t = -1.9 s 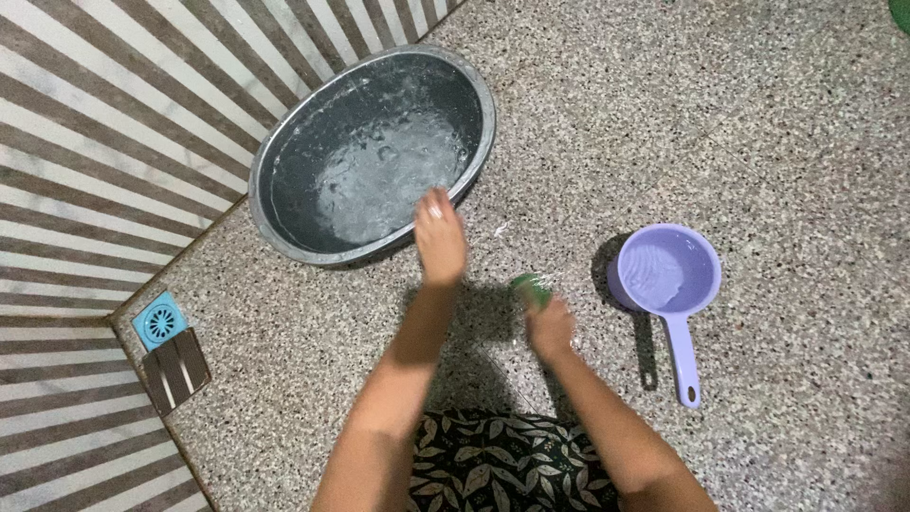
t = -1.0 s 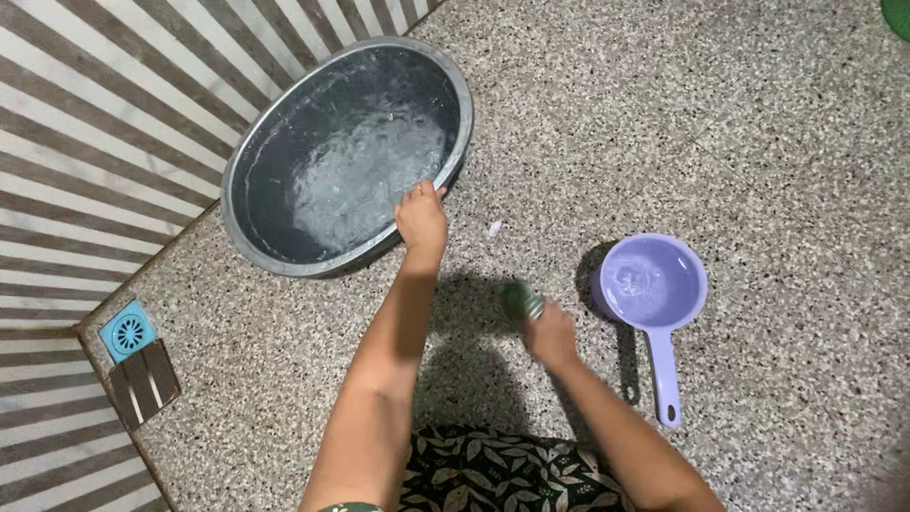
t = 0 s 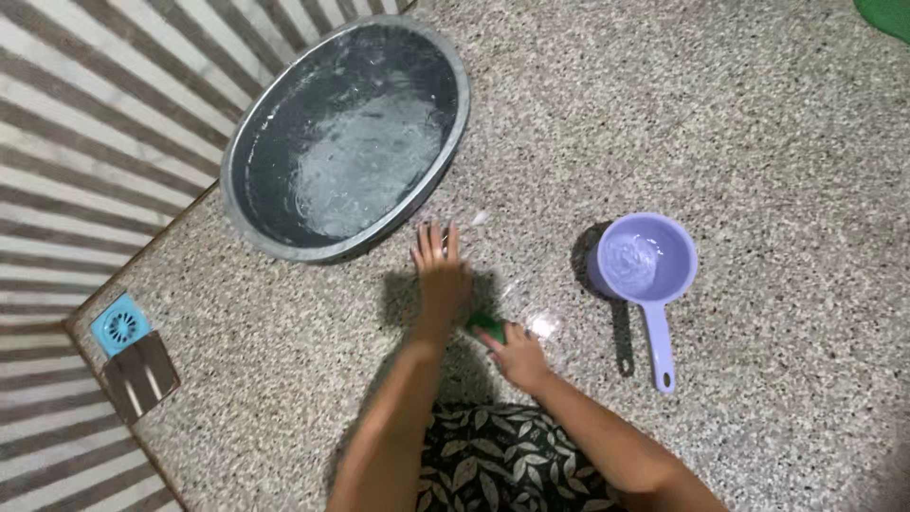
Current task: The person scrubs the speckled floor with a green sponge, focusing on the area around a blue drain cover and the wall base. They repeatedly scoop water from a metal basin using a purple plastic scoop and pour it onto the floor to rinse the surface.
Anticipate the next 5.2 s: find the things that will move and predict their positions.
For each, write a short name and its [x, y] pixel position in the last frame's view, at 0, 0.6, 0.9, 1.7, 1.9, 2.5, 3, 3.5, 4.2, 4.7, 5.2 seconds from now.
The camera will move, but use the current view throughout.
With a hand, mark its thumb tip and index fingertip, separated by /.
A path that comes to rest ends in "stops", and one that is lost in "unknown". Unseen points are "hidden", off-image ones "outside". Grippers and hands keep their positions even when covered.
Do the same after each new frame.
green scrub sponge: [491, 329] [530, 292] [533, 293] [506, 310] [523, 304] [506, 328] [506, 328] [497, 312] [485, 289] [381, 345] [283, 394]
purple plastic scoop: [644, 265] [644, 265] [644, 265] [644, 265] [644, 265] [644, 265] [645, 262] [574, 289] [530, 244] stops
left hand: [467, 265]/[450, 228] [468, 368]/[421, 308] [468, 374]/[420, 310] [472, 377]/[428, 320] [475, 379]/[431, 318] [481, 377]/[431, 321] [493, 332]/[456, 307] [527, 318]/[503, 278] [396, 376]/[362, 367] [339, 460]/[313, 463] [328, 460]/[300, 456]
right hand: [500, 326]/[507, 324] [516, 313]/[529, 303] [518, 307]/[535, 300] [500, 326]/[520, 312] [522, 319]/[533, 306] [548, 294]/[554, 291] [644, 288]/[659, 308] [593, 327]/[615, 342] [494, 303]/[507, 260] [404, 356]/[400, 336] [322, 387]/[295, 382]

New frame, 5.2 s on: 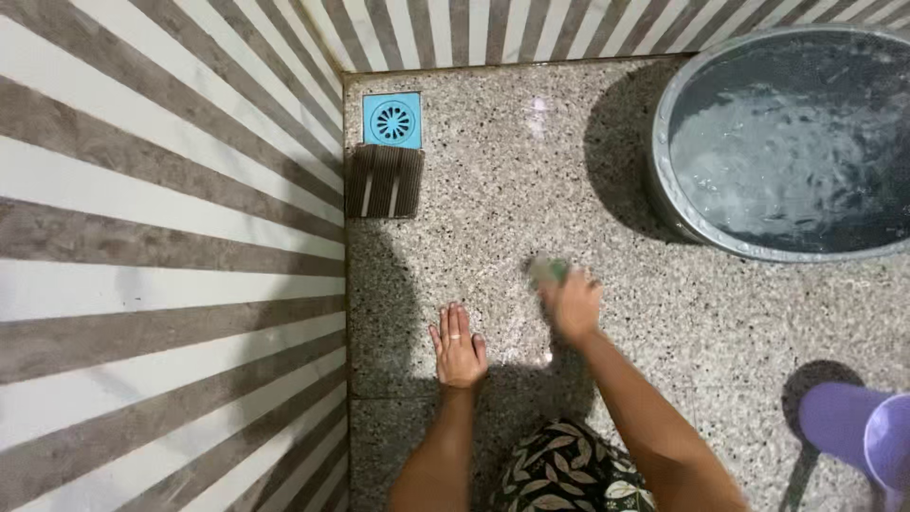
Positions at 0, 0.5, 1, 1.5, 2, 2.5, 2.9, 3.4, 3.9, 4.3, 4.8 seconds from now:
green scrub sponge: [553, 274] [490, 307] [543, 244] [542, 237] [521, 250] [500, 224] [398, 286] [410, 237] [536, 256] [614, 201] [567, 243]
left hand: [476, 336]/[458, 307] [474, 341]/[457, 312] [479, 341]/[458, 317] [499, 332]/[477, 307] [500, 329]/[478, 302] [505, 323]/[481, 304] [507, 320]/[485, 302] [506, 321]/[484, 299] [510, 322]/[481, 293] [506, 314]/[481, 293] [515, 318]/[500, 289]
right hand: [547, 291]/[534, 263] [534, 284]/[519, 262] [552, 260]/[545, 245] [553, 255]/[553, 246] [547, 265]/[524, 261] [518, 246]/[481, 227] [427, 284]/[414, 255] [420, 269]/[410, 252] [549, 268]/[546, 265] [610, 223]/[620, 218] [619, 219]/[630, 217]

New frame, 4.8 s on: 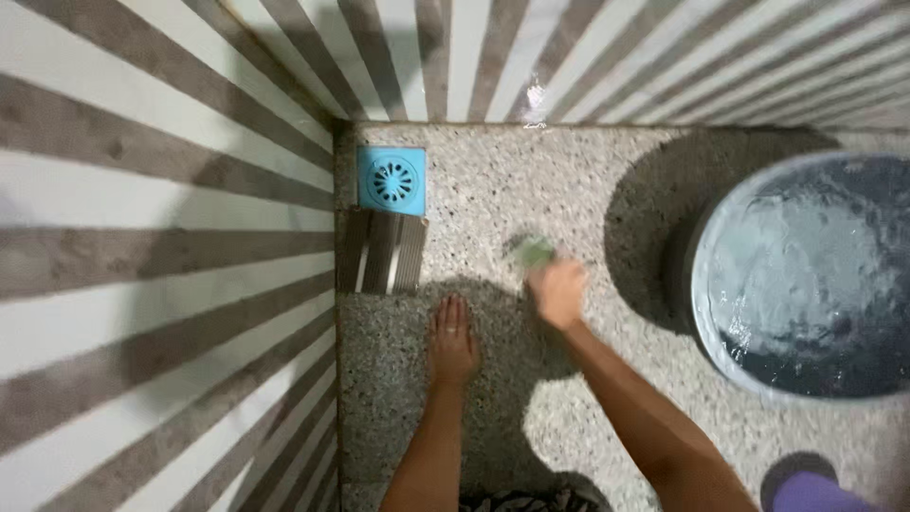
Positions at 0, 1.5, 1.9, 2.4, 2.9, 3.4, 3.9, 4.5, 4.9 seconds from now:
green scrub sponge: [536, 257] [563, 172] [472, 170] [438, 212] [445, 280] [504, 288] [637, 236] [599, 204] [620, 196]
brown striped square tile: [382, 252] [382, 252] [382, 252] [402, 247] [378, 333] [368, 395] stops
left hand: [470, 328]/[460, 297] [484, 330]/[473, 298] [489, 331]/[479, 303] [487, 319]/[487, 300] [517, 383]/[512, 354] [496, 350]/[484, 316] [481, 332]/[460, 303] [482, 328]/[462, 299] [486, 326]/[464, 294]
right hand: [596, 238]/[609, 237] [558, 178]/[573, 193] [468, 182]/[483, 178] [433, 245]/[431, 202] [435, 308]/[444, 280] [509, 291]/[530, 272] [605, 239]/[628, 230] [606, 212]/[609, 220] [593, 203]/[606, 210]

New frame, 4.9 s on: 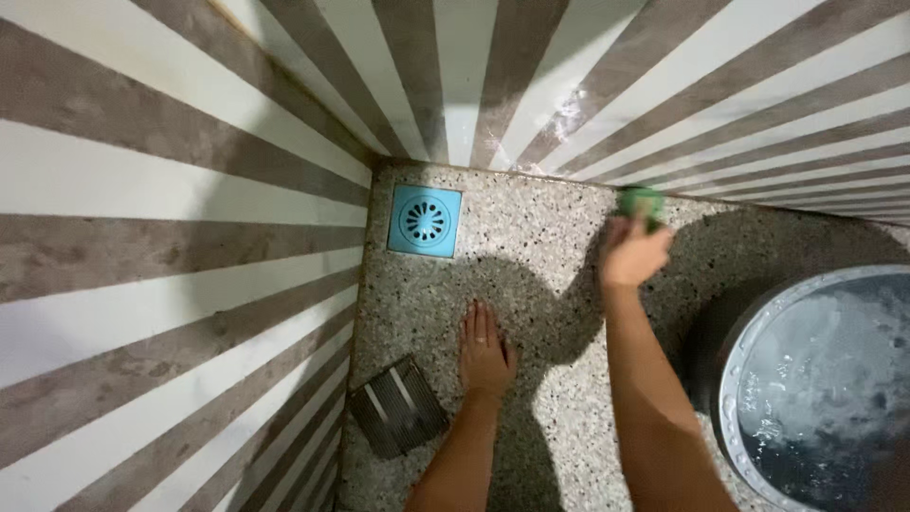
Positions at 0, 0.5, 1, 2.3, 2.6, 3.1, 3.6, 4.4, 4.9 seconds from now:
green scrub sponge: [641, 208] [558, 224] [554, 202] [646, 212] [626, 231] [543, 242] [504, 203] [456, 183] [399, 263]
left hand: [506, 337]/[485, 304] [507, 339]/[486, 308] [504, 340]/[484, 306] [506, 337]/[487, 306] [508, 338]/[489, 306] [503, 341]/[486, 309] [515, 346]/[494, 309] [517, 338]/[500, 302] [526, 332]/[504, 298]
right hand: [615, 215]/[626, 221] [560, 229]/[567, 237] [547, 209]/[546, 227] [628, 228]/[645, 222] [622, 240]/[629, 234] [554, 252]/[561, 255] [498, 228]/[506, 199] [469, 195]/[445, 170] [419, 270]/[423, 248]

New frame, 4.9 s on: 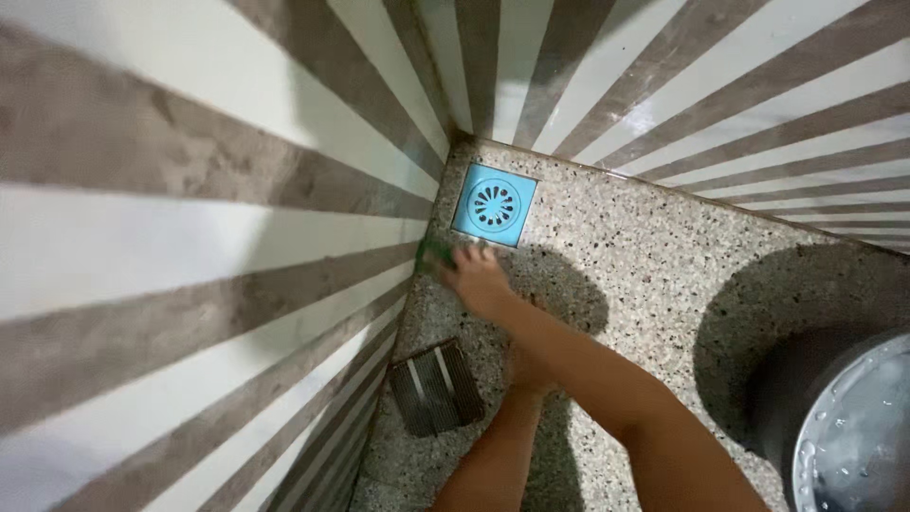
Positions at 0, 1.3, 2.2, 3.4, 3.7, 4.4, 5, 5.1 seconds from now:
green scrub sponge: [439, 255] [549, 238] [556, 151] [529, 176] [504, 209] [601, 166] [739, 195] [675, 179]
left hand: [571, 327]/[548, 292] [547, 332]/[533, 298] [561, 338]/[547, 304] [587, 325]/[566, 293] [582, 316]/[560, 285] [555, 325]/[535, 293] [543, 317]/[523, 287] [546, 314]/[526, 285]
right hand: [459, 262]/[463, 240] [565, 244]/[575, 241] [548, 177]/[545, 142] [526, 191]/[527, 167] [527, 212]/[494, 188] [582, 173]/[597, 164] [709, 202]/[746, 180] [654, 187]/[691, 190]

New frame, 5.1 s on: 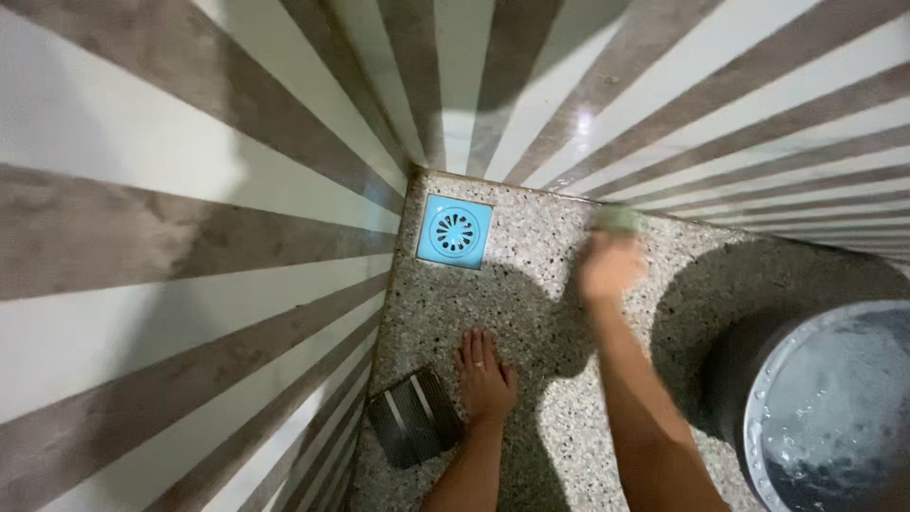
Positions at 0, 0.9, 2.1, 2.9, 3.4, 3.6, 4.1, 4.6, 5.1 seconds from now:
green scrub sponge: [619, 225] [520, 286] [585, 243] [642, 229] [536, 328] [552, 315] [473, 348] [422, 295] [387, 327]
left hand: [504, 360]/[484, 332] [503, 365]/[483, 335] [498, 360]/[475, 331] [496, 367]/[473, 339] [493, 371]/[473, 340] [488, 378]/[476, 348] [459, 480]/[460, 446] [448, 483]/[455, 450] [450, 486]/[453, 446]
right hand: [600, 233]/[634, 234] [518, 300]/[511, 276] [578, 257]/[588, 239] [616, 253]/[627, 220] [555, 339]/[535, 307] [541, 338]/[552, 315] [487, 371]/[462, 343] [424, 329]/[407, 302] [415, 341]/[374, 324]

